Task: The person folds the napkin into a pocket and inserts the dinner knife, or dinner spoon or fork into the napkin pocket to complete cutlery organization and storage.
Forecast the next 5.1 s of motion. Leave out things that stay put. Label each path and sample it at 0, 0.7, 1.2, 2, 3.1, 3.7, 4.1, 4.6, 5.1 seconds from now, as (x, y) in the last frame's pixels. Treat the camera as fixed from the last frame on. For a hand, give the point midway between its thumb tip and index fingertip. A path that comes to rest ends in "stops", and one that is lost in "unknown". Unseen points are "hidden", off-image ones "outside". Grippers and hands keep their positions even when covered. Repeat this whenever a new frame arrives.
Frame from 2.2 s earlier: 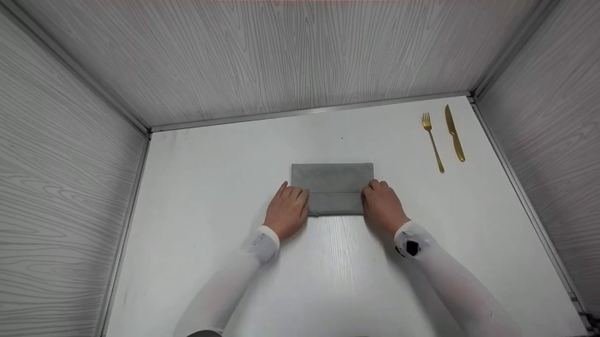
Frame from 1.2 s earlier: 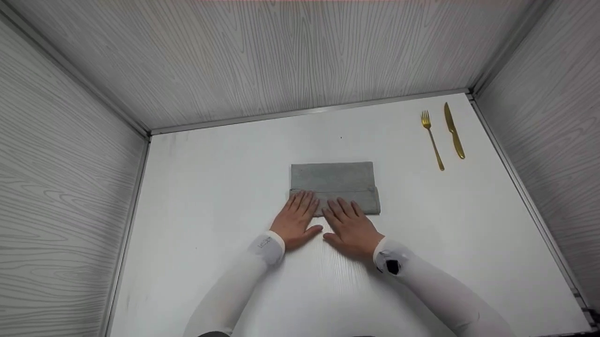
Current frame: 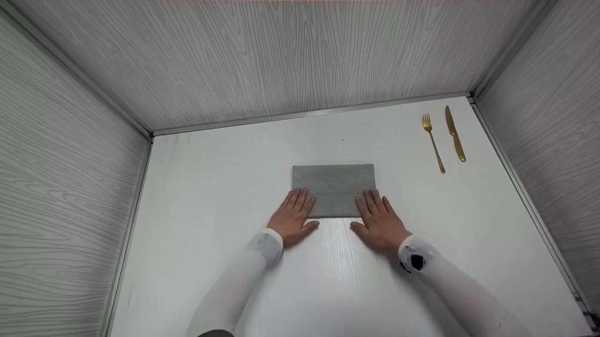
gray cloth napkin: (334, 191) (333, 191) (332, 190) (333, 191) (332, 194) (334, 200) stops
left hand: (311, 205) (311, 203) (304, 192) (289, 163) (290, 174) (293, 196) (314, 171) (309, 191) (297, 199)
right hand: (351, 206) (353, 204) (355, 195) (364, 155) (366, 167) (371, 187) stops

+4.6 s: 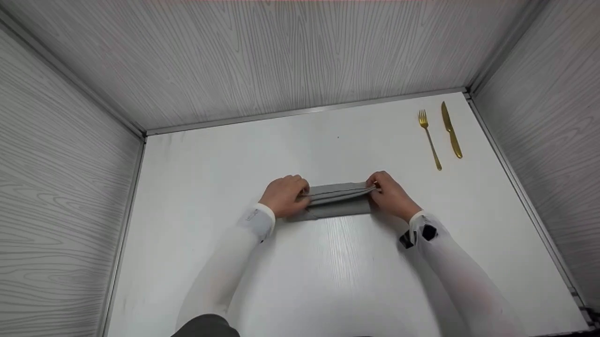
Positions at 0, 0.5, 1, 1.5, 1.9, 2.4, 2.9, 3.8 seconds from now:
left hand: (304, 190) (293, 198) (293, 210) (293, 211) (291, 213) (296, 207) (323, 205) (315, 198)
right hand: (366, 184) (367, 187) (369, 195) (368, 202) (367, 205) stops

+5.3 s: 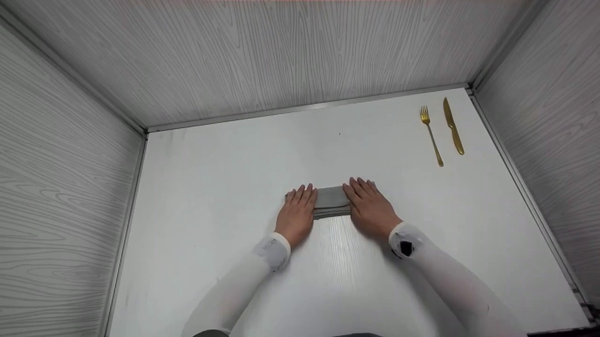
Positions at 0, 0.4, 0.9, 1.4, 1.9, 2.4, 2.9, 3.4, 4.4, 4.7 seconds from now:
left hand: (310, 195) (312, 200) (312, 202) (317, 208) (329, 194) (329, 199) (310, 206) (302, 206) (292, 201) (296, 210)
right hand: (344, 190) (343, 191) (345, 197) (346, 200) (345, 199) (344, 199) (344, 200) (346, 199) (303, 206) (304, 199)

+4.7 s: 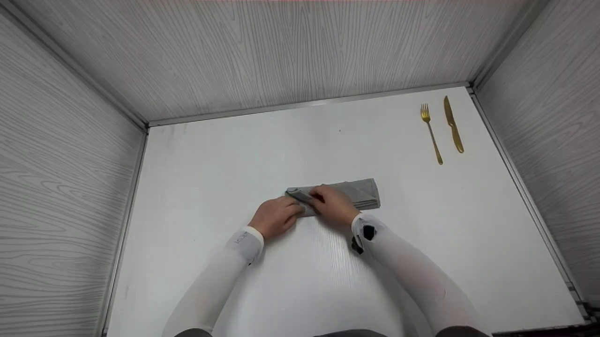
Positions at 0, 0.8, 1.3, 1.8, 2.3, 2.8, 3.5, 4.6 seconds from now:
right hand: (304, 195) (299, 190) (299, 193) (298, 201) (299, 203) stops

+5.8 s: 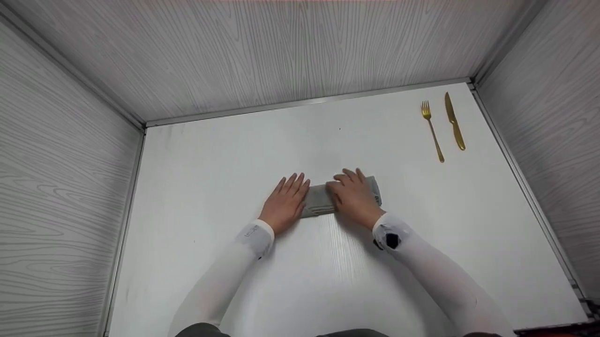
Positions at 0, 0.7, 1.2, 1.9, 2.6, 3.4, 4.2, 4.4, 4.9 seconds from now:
right hand: (325, 186) (342, 187) (342, 187) (352, 187) (363, 197) (364, 175) (358, 175) (351, 182) (348, 199)

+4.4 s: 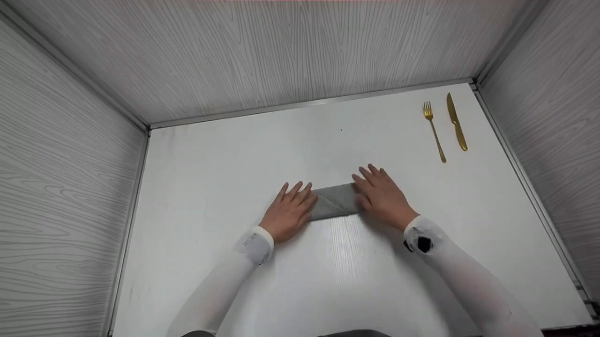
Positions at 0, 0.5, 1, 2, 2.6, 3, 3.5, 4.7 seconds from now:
right hand: (352, 182) (350, 200) (358, 208) (345, 173) (329, 167) (332, 170) (333, 168) (426, 146)

